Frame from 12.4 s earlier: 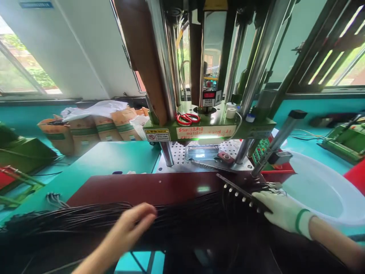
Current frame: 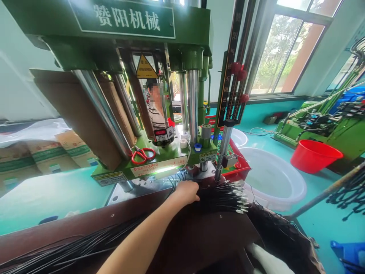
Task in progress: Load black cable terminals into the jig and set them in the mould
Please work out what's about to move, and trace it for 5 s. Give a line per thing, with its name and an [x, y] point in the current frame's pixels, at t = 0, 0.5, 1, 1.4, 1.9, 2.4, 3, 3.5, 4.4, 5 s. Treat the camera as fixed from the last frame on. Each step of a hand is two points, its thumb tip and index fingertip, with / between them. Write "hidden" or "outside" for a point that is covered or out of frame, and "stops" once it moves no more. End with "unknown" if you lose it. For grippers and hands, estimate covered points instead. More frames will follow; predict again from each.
bunch of black cables with terminals: [220, 194] [227, 198] [210, 223] [209, 224] [199, 223] [186, 212] [205, 217] [206, 218] [202, 213] [199, 212]
left hand: [199, 199]/[194, 194] [202, 209]/[197, 219] unknown

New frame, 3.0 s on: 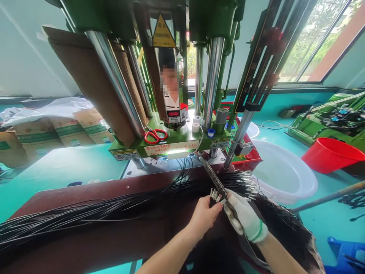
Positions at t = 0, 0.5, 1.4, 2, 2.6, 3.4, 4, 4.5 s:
slotted metal jig bar: [217, 183] [214, 180] [213, 181] [213, 183] [213, 184] [208, 188] [211, 187] [208, 188]
bunch of black cables with terminals: [214, 199] [215, 200] [211, 195] [207, 194] [208, 196] [207, 202] stops
left hand: [225, 202]/[218, 207] [224, 206]/[219, 210] [219, 195]/[216, 204] [216, 192]/[212, 201] [209, 189]/[208, 198] [209, 191]/[204, 200] [196, 188]/[195, 194] [200, 187]/[199, 196]
right hand: [227, 193]/[220, 196] [226, 198]/[220, 189] [226, 198]/[220, 187] [228, 196]/[223, 187] [227, 199]/[220, 188] [225, 203]/[218, 192] [227, 200]/[220, 191] [226, 200]/[219, 191]

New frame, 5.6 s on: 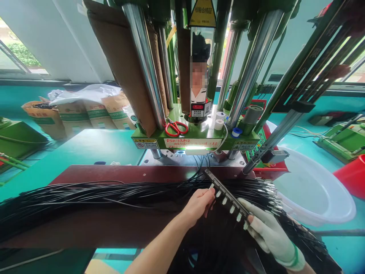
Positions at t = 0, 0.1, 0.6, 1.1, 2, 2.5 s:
slotted metal jig bar: [228, 195] [227, 195] [225, 198] [237, 191] [209, 172] [209, 172]
bunch of black cables with terminals: [225, 209] [225, 208] [223, 212] [232, 201] [211, 184] [211, 184]
left hand: [215, 188]/[208, 205] [216, 188]/[209, 205] [216, 190]/[206, 207] [204, 207]/[204, 208] [171, 182]/[170, 186] [175, 186]/[174, 189]
right hand: [250, 214]/[238, 200] [250, 213]/[238, 201] [247, 220]/[235, 203] [257, 208]/[249, 198] unknown

